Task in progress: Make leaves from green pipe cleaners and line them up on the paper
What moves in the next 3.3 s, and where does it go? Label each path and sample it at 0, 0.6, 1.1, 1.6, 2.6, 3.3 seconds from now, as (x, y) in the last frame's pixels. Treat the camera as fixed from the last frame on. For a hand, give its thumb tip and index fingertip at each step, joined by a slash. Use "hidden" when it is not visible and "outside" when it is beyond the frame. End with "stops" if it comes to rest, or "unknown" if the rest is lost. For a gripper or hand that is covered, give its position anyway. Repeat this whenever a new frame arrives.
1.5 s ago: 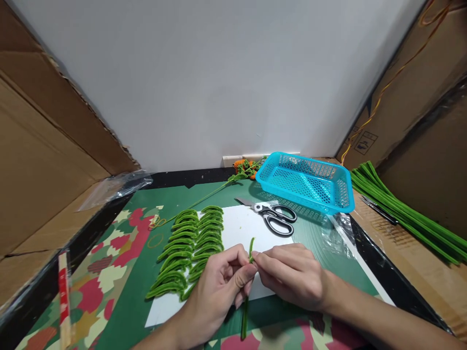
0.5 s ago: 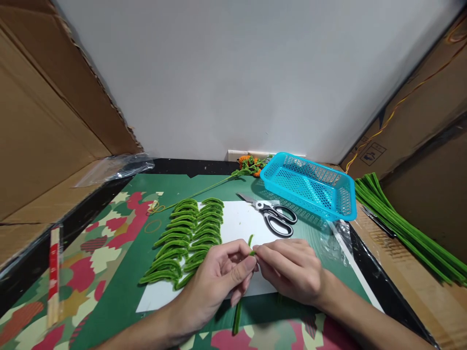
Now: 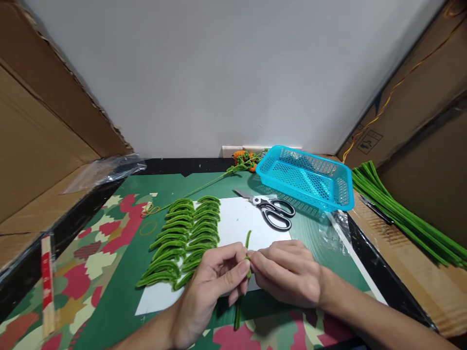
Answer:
small curled green pipe cleaner piece: (247, 256) (249, 245) (250, 252) (251, 249) hidden (262, 227)
left hand: (253, 262)/(242, 285) (250, 249)/(250, 262) (254, 260)/(247, 271) (250, 253)/(244, 268) (254, 287)/(259, 296) (252, 301)/(262, 319)
right hand: (254, 267)/(247, 262) (255, 251)/(251, 244) (256, 252)/(255, 256) (259, 249)/(254, 249) (266, 237)/(255, 239) (272, 225)/(256, 227)

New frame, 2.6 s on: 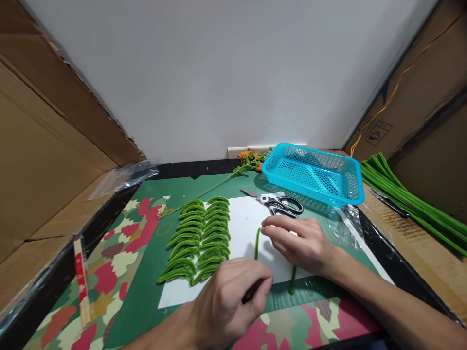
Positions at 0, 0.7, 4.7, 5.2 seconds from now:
small curled green pipe cleaner piece: hidden (271, 222) hidden (268, 241)
left hand: (266, 280)/(271, 289) (265, 293)/(275, 310) unknown
right hand: (275, 232)/(265, 234) (280, 221)/(265, 222) unknown

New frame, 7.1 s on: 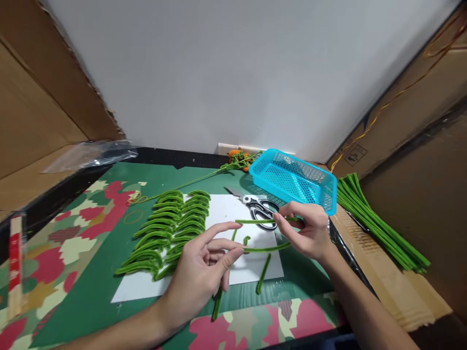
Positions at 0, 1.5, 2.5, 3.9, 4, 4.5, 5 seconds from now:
long green pipe cleaner: (285, 238) (277, 219) (277, 190) (260, 229) (260, 229) (262, 235) (262, 237)
left hand: (245, 246)/(240, 229) (246, 244)/(236, 255) (247, 248)/(238, 256) (256, 258)/(254, 271) (258, 262)/(252, 280) (261, 274)/(250, 296) (256, 273)/(246, 306)
right hand: (276, 215)/(282, 228) (286, 213)/(290, 187) (295, 209)/(276, 196) (272, 204)/(265, 198) (272, 203)/(265, 198) (272, 207)/(267, 202) (281, 199)/(271, 200)

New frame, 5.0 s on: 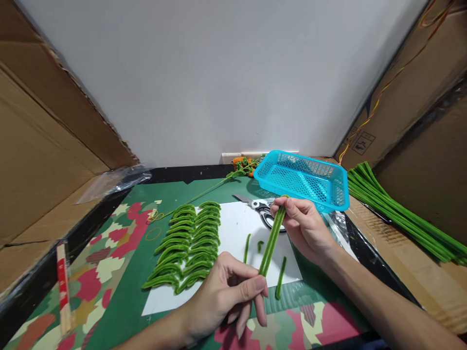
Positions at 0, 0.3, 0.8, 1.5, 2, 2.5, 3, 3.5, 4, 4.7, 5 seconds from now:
long green pipe cleaner: (272, 240) (273, 244) (273, 251) (276, 250) (282, 249) (273, 250) (269, 253) (275, 246) (270, 246) (259, 220) (266, 225)
left hand: (270, 277)/(266, 310) (271, 280)/(266, 315) (274, 293)/(268, 327) (276, 296)/(273, 329) (274, 280)/(281, 293) (272, 280)/(272, 273) (273, 276)/(267, 292) (268, 271)/(265, 276) (272, 274)/(272, 286) (234, 230)/(240, 257) (240, 238)/(246, 262)
right hand: (285, 201)/(276, 202) (284, 202)/(277, 204) (284, 204)/(274, 208) (287, 211)/(280, 212) (282, 214)/(282, 211) (276, 214)/(273, 202) (272, 211)/(267, 208) (276, 204)/(269, 200) (273, 207)/(270, 204) (286, 203)/(284, 201) (292, 199)/(290, 197)

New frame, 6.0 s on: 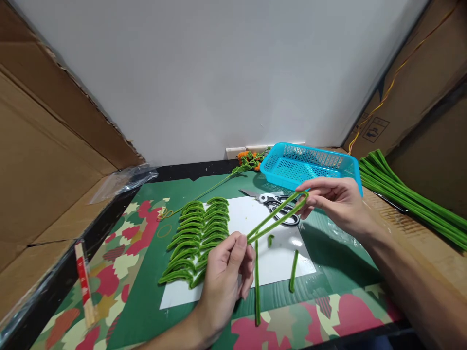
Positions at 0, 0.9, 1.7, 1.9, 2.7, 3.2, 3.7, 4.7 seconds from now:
long green pipe cleaner: (276, 218) (277, 217) (277, 216) (277, 218) (289, 231) (284, 258) (278, 225) (269, 243)
left hand: (248, 233)/(252, 261) (248, 234)/(246, 256) (249, 235)/(248, 257) (250, 234)/(249, 257) (249, 233)/(247, 259) (254, 237)/(260, 255) (241, 232)/(258, 231) (264, 239)/(263, 246)
right hand: (303, 197)/(299, 191) (306, 196)/(305, 194) (307, 196)/(305, 193) (307, 196)/(307, 194) (316, 211)/(307, 221) (285, 272)/(290, 269) (284, 227)/(282, 223) (274, 250)/(275, 247)

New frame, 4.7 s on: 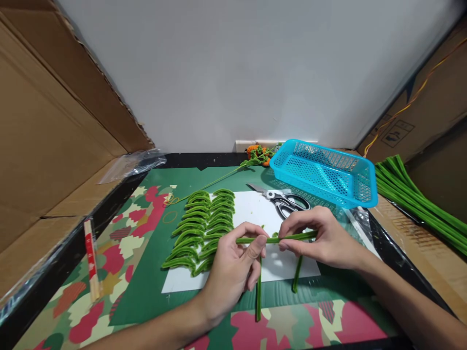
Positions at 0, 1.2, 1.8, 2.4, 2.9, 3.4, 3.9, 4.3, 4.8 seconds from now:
long green pipe cleaner: (275, 239) (273, 232) (273, 234) (269, 241) (273, 239) (275, 251) (272, 252) (273, 243) (272, 247)
left hand: (271, 235)/(268, 242) (269, 232)/(263, 245) (268, 233)/(262, 242) (272, 239)/(266, 245) (272, 239)/(268, 243) (276, 251)/(271, 256) (278, 254)/(271, 259) (274, 242)/(270, 247) (274, 243)/(270, 249)
right hand: (280, 246)/(281, 244) (288, 234)/(280, 237) (282, 237)/(281, 240) (283, 247)/(279, 254) (289, 238)/(288, 248) (284, 254)/(286, 264) (284, 259)/(289, 269) (283, 244)/(283, 253) (283, 248)/(274, 247)

